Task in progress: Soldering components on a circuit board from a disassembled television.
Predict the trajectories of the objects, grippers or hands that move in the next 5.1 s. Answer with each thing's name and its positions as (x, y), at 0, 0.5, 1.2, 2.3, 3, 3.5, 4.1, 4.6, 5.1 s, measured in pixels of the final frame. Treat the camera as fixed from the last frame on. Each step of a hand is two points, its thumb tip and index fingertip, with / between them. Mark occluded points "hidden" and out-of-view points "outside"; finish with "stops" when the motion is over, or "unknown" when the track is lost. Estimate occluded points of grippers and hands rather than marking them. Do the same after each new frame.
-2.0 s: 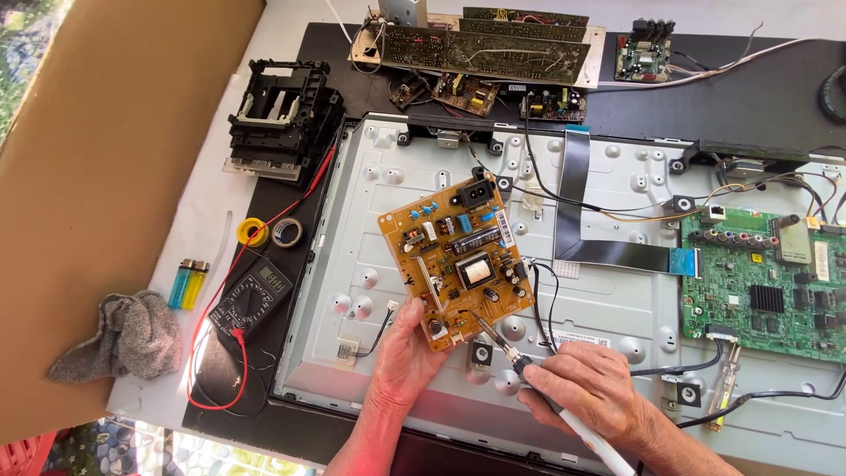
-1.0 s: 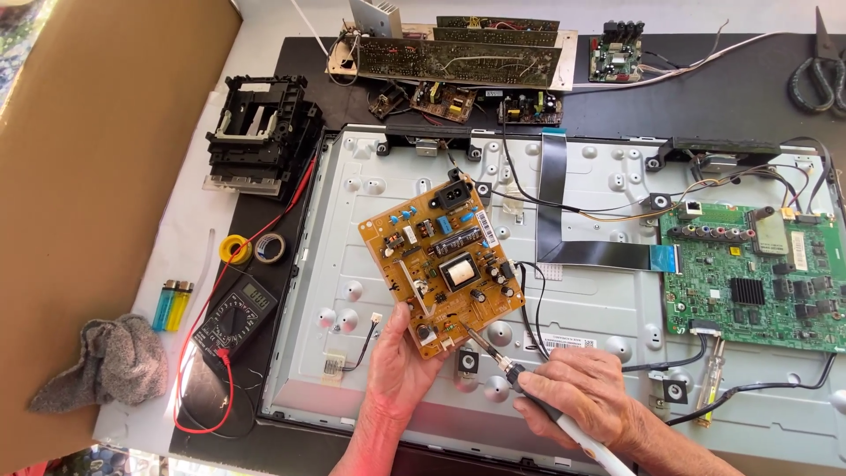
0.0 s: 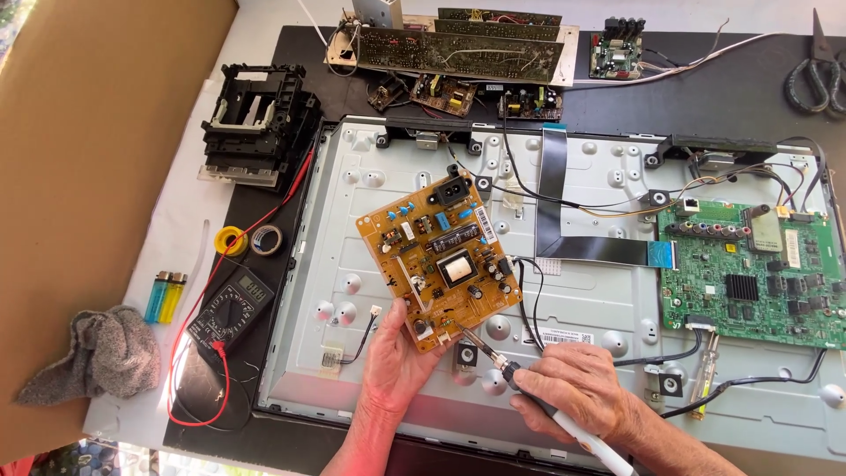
white and black soldering iron: (543, 405) (544, 404) (545, 405) (555, 402) (553, 408) (553, 401) (562, 400) (558, 394) (569, 397)
right hand: (517, 397)/(520, 377) (517, 396)/(520, 377) (519, 395)/(521, 376) (525, 394)/(527, 375) (525, 398)/(525, 379) (523, 394)/(524, 373) (537, 389)/(539, 372) (535, 383)/(535, 371) (543, 385)/(545, 371)

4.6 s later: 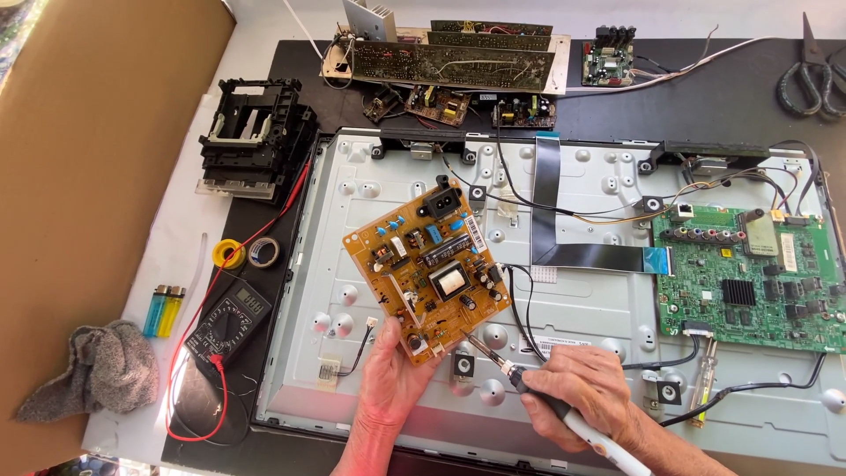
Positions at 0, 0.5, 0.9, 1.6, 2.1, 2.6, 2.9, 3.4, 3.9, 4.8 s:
white and black soldering iron: (553, 405) (564, 408) (559, 407) (563, 402) (566, 399) (568, 399) (570, 398) (567, 394) stops
right hand: (529, 393)/(529, 381) (537, 396)/(539, 381) (534, 394)/(534, 381) (538, 384)/(539, 375) (544, 384)/(542, 372) (548, 377)/(546, 368) (545, 377)/(547, 364) (543, 374)/(546, 361) (536, 380)/(539, 365) (537, 378)/(541, 366)

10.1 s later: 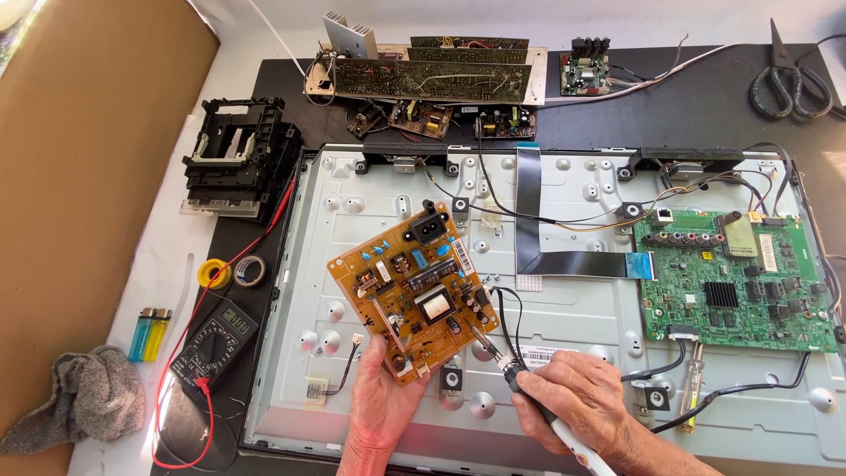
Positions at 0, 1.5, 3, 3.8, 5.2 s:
orange power supply circuit board: (414, 294) (414, 294) (414, 296) (392, 283) (381, 253)
white and black soldering iron: (542, 409) (543, 406) (542, 408) (551, 396) (567, 382)
left hand: (378, 335)/(395, 306) (378, 340)/(393, 311) (378, 338)/(394, 312) (356, 319)/(367, 296) (338, 252)/(354, 243)
right hand: (519, 391)/(523, 378) (521, 391)/(525, 378) (519, 392)/(523, 378) (525, 392)/(542, 365) (542, 391)/(560, 353)

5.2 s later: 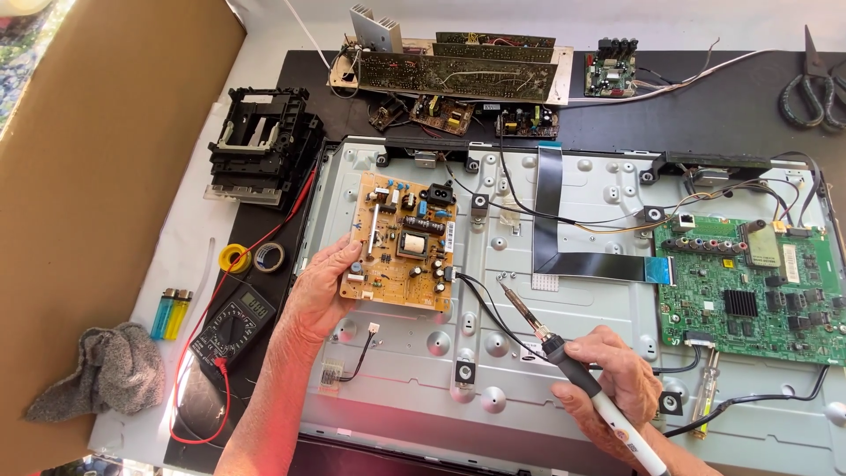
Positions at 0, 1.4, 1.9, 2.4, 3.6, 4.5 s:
white and black soldering iron: (583, 379) (572, 381) (569, 380) (566, 379) (559, 378) (540, 374)
left hand: (359, 242)/(374, 234) (365, 277)/(358, 239) (364, 276)/(360, 243) (363, 276)/(364, 248) stops
right hand: (557, 388)/(577, 351) (543, 383)/(561, 351) (541, 382)/(558, 350) (539, 382)/(554, 349) (531, 382)/(548, 349) (505, 384)/(523, 348)

